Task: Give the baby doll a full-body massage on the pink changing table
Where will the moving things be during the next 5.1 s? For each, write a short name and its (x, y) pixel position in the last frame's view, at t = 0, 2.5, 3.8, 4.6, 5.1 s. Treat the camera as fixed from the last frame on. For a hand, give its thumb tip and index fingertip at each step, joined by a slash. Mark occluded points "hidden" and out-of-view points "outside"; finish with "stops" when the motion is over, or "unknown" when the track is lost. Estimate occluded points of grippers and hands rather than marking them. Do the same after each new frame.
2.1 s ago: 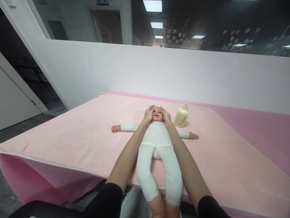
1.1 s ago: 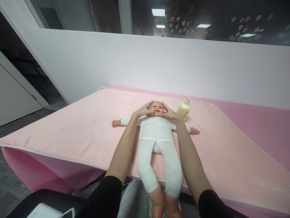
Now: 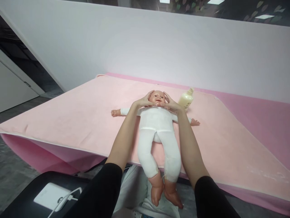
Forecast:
left hand: (157, 106)/(154, 90) (169, 96)/(173, 75) (157, 103)/(156, 90) stops

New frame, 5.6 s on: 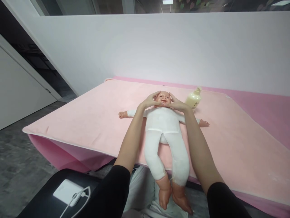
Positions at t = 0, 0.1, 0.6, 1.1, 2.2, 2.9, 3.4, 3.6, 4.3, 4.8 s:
left hand: (163, 104)/(160, 91) (162, 104)/(161, 91) (161, 99)/(163, 92) (166, 105)/(161, 91) (155, 103)/(156, 99) (153, 108)/(158, 108) (154, 108)/(158, 108) unknown
right hand: (165, 105)/(170, 91) (165, 105)/(171, 92) (169, 106)/(172, 93) (167, 105)/(171, 93) (176, 106)/(172, 104) (178, 114)/(173, 112) stops

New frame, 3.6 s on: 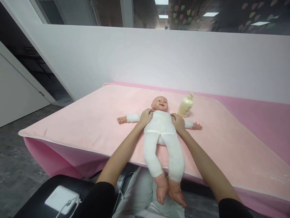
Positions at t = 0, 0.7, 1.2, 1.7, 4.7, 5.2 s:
right hand: (174, 117)/(169, 115) (174, 117)/(169, 115) (174, 117)/(170, 115) (174, 117)/(170, 115) (182, 113)/(192, 110) unknown

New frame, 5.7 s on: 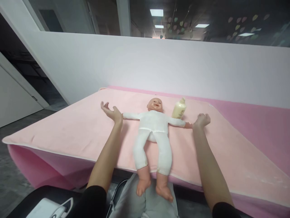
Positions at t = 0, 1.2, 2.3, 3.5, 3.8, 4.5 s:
left hand: (117, 109)/(105, 103) (173, 105)/(179, 98) (144, 117)/(148, 113) (151, 126)/(159, 125) (158, 129)/(164, 126) (149, 118)/(150, 112)
right hand: (200, 112)/(203, 110) (186, 104)/(185, 99) (149, 127)/(148, 128) (163, 121)/(163, 117) (164, 120)/(163, 117) (154, 127)/(150, 127)

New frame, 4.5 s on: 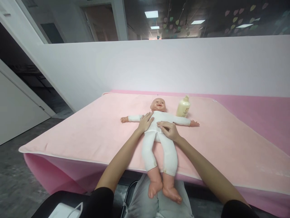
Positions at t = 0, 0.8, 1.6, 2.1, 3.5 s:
left hand: (154, 118)/(154, 112) (156, 121)/(157, 115) (162, 123)/(164, 117) (152, 117)/(152, 112) (161, 121)/(160, 114)
right hand: (160, 126)/(156, 127) (165, 119)/(166, 114) (167, 119)/(164, 116) (156, 125)/(155, 118) (167, 117)/(164, 118)

